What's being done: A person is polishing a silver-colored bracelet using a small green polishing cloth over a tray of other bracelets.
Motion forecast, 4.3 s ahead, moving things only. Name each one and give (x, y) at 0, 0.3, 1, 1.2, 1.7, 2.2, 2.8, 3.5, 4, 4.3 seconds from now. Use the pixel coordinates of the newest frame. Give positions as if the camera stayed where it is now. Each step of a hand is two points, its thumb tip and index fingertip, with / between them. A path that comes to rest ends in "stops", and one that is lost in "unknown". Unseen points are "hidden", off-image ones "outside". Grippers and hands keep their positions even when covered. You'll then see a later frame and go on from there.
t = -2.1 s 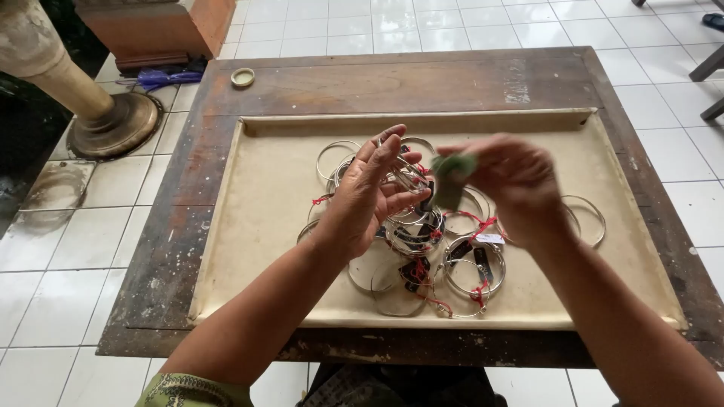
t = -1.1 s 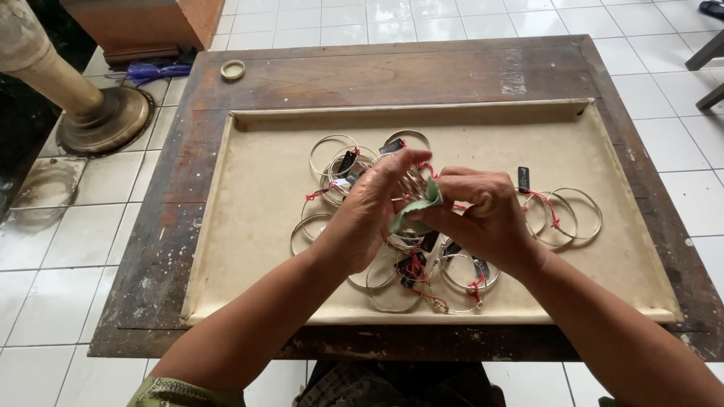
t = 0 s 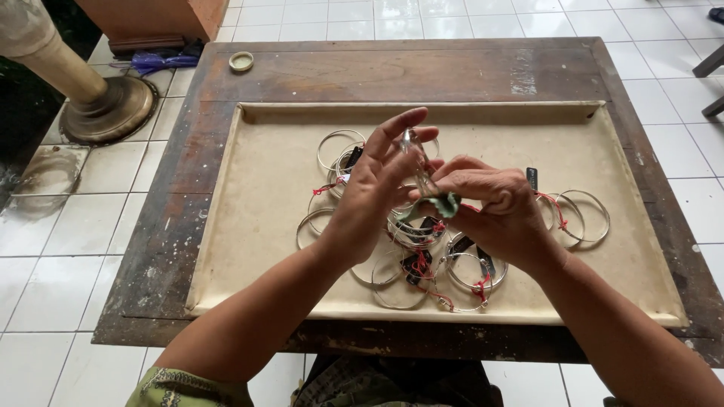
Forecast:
small green polishing cloth: (434, 206) (428, 217) (476, 158) (467, 163) (456, 181) (463, 156) (465, 162) (454, 160) (468, 155) (480, 146)
silver multi-ring bracelet: (417, 166) (415, 178) (450, 159) (450, 170) (452, 188) (465, 174) (468, 184) (460, 177) (469, 181) (452, 163)
left hand: (417, 155)/(421, 109) (396, 135)/(430, 138) (420, 160)/(435, 147) (436, 181)/(441, 177) (451, 202)/(451, 206) (455, 212)/(459, 200) (455, 213)/(459, 213) (451, 202)/(459, 203) (454, 205)/(462, 210) (440, 189)/(450, 191)
right hand: (416, 207)/(419, 206) (416, 214)/(412, 211) (472, 152)/(464, 151) (455, 158)/(450, 151) (457, 171)/(438, 147) (466, 148)/(451, 130) (470, 156)/(454, 131) (450, 158)/(443, 134) (470, 148)/(462, 121) (459, 157)/(455, 114)

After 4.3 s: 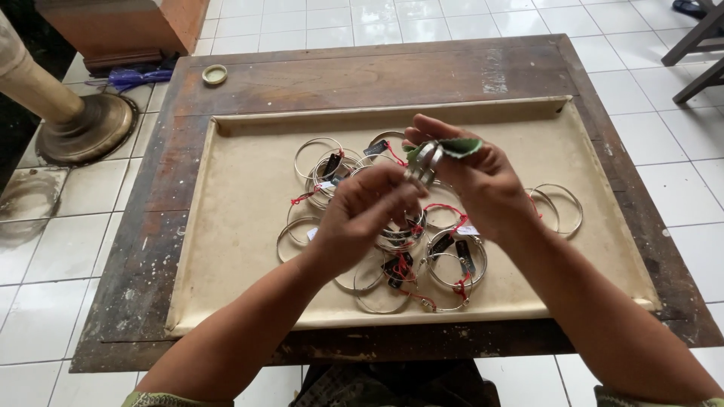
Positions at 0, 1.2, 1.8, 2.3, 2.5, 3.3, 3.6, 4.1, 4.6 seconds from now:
small green polishing cloth: (450, 148) (424, 164) (408, 161) (411, 164) (420, 162) (379, 191) (398, 195) (392, 185) (455, 116)
silver multi-ring bracelet: (424, 166) (391, 160) (395, 155) (404, 160) (405, 158) (383, 169) (398, 160) (393, 153) (389, 145)
left hand: (413, 193)/(423, 194) (409, 178)/(406, 159) (417, 183)/(411, 149) (413, 192)/(411, 143) (410, 191)/(417, 144) (373, 149)/(386, 150) (400, 170)/(405, 167) (363, 148)/(382, 154) (386, 174)/(386, 181)
right hand: (431, 160)/(424, 118) (416, 175)/(418, 162) (409, 173)/(405, 167) (411, 168)/(403, 166) (421, 167)/(409, 167) (387, 207)/(386, 200) (395, 202)/(392, 195) (394, 194)/(394, 190) (475, 133)/(474, 115)

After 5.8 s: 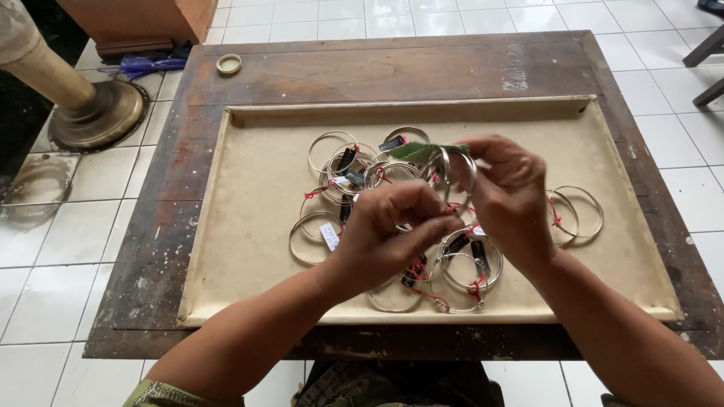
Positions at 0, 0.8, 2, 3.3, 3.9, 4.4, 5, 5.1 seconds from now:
small green polishing cloth: (425, 153) (408, 171) (423, 188) (448, 221) (464, 212) (470, 239) (461, 232) (457, 226)
silver multi-ring bracelet: (452, 181) (450, 186) (409, 190) (417, 207) (430, 190) (439, 220) (420, 210) (420, 204)
left hand: (462, 227)/(443, 230) (456, 231)/(440, 233) (413, 194)/(409, 191) (391, 162)/(423, 171) (417, 196)/(425, 204) (434, 231)/(430, 236) (402, 185)/(400, 208) (406, 191)/(410, 205)
right hand: (451, 160)/(450, 154) (420, 178)/(422, 185) (426, 193)/(425, 190) (450, 227)/(449, 230) (461, 188)/(450, 200) (457, 241)/(449, 239) (458, 228)/(452, 231) (447, 217)/(443, 220)

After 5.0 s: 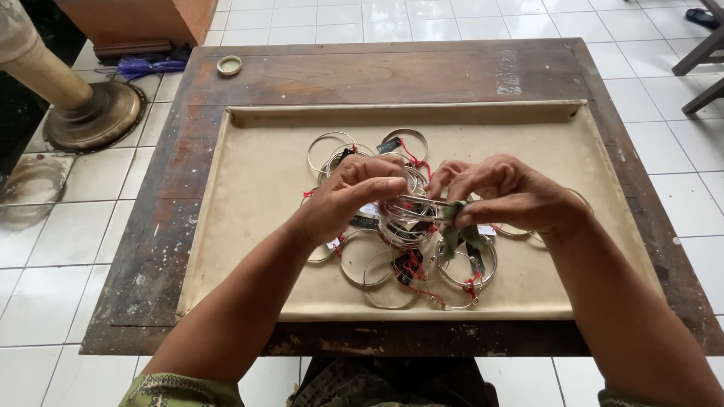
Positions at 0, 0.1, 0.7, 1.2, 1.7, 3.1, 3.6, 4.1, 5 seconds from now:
small green polishing cloth: (458, 230) (454, 224) (466, 228) (455, 237) (463, 232) (433, 159) (427, 156) (431, 157) (438, 155)
silver multi-ring bracelet: (419, 208) (418, 202) (433, 198) (418, 212) (430, 193) (449, 184) (449, 188) (435, 175) (444, 174)
left hand: (401, 184)/(399, 206) (405, 189)/(408, 203) (397, 202)/(406, 203) (427, 221)/(421, 228) (391, 177)/(398, 196) (442, 206)/(444, 213) (443, 225)/(452, 223) (432, 194)/(438, 201) (441, 202)/(446, 197)
right hand: (455, 225)/(449, 228) (445, 214)/(441, 218) (473, 212)/(465, 222) (438, 234)/(440, 235) (468, 211)/(456, 221) (452, 153)/(435, 142) (437, 156)/(421, 144) (448, 152)/(433, 139) (446, 154)/(437, 149)

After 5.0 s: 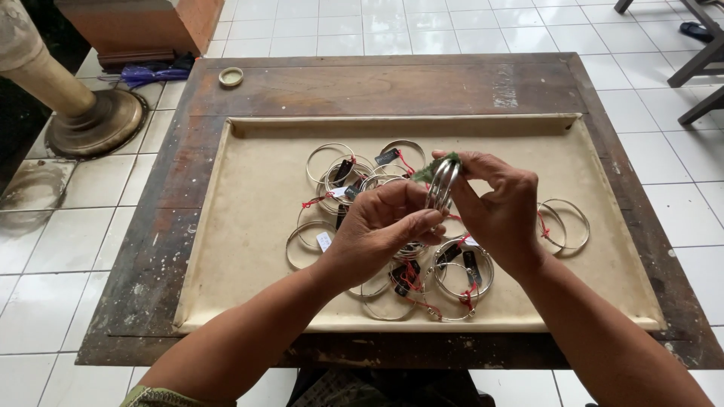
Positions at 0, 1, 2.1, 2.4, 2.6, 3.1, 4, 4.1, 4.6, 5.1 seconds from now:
small green polishing cloth: (436, 168) (427, 169) (429, 224) (462, 214) (469, 223) (435, 209) (414, 206) (406, 204) (403, 217) (414, 219)
silver multi-ring bracelet: (441, 187) (446, 192) (414, 219) (432, 202) (438, 211) (404, 189) (399, 171) (394, 170) (399, 176) (397, 186)
left hand: (438, 214)/(443, 210) (440, 216)/(442, 222) (417, 223)/(414, 227) (406, 196)/(417, 214) (413, 213)/(421, 224) (425, 196)/(424, 159) (410, 185)/(400, 138) (399, 174)/(395, 135) (409, 184)/(401, 140) (379, 157)/(403, 137)
right hand: (444, 167)/(435, 163) (442, 171)/(429, 160) (427, 232)/(416, 234) (464, 207)/(452, 215) (471, 220)/(459, 226) (426, 223)/(421, 217) (408, 213)/(405, 201) (416, 207)/(395, 191) (408, 208)/(404, 205) (421, 218)/(415, 210)

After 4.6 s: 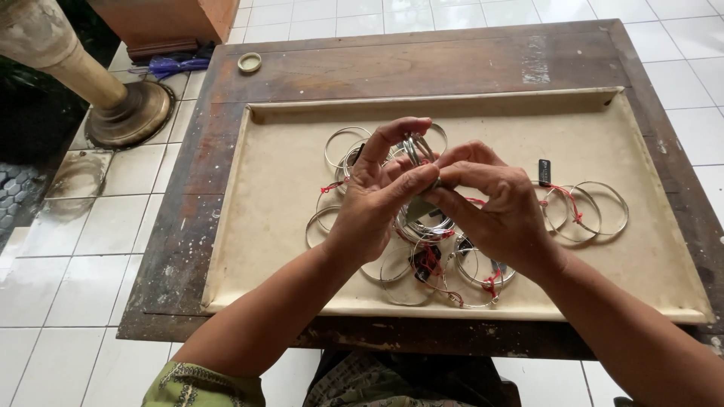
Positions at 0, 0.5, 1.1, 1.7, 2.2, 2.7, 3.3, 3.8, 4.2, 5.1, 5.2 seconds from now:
small green polishing cloth: (423, 201) (434, 203) (463, 164) (468, 161) (454, 166) (454, 151) (464, 136) (456, 155) (476, 134) (455, 147) (457, 145)
silver multi-ring bracelet: (419, 158) (416, 169) (388, 151) (383, 167) (355, 157) stops
silver bangle set tied with red string: (427, 213) (427, 213) (427, 213) (452, 176) (439, 178) (445, 182) (468, 183) (453, 186) (472, 164) (449, 191) (456, 187)
left hand: (429, 167)/(422, 120) (398, 138)/(423, 117) (374, 130)/(401, 99) (402, 183)/(411, 130) (434, 178)/(439, 166) (443, 191)/(447, 184) (464, 209)/(459, 210) (454, 195)/(445, 206) (455, 193)/(460, 191) (450, 186)/(456, 192) (458, 196)/(459, 194)
right hand: (428, 191)/(424, 189) (442, 202)/(435, 193) (478, 170)/(464, 159) (473, 167)/(461, 159) (459, 170)/(449, 157) (454, 163)/(458, 151) (476, 149)/(466, 131) (455, 174)/(450, 162) (482, 133)/(478, 128) (461, 151)/(458, 143) (470, 145)/(459, 142)

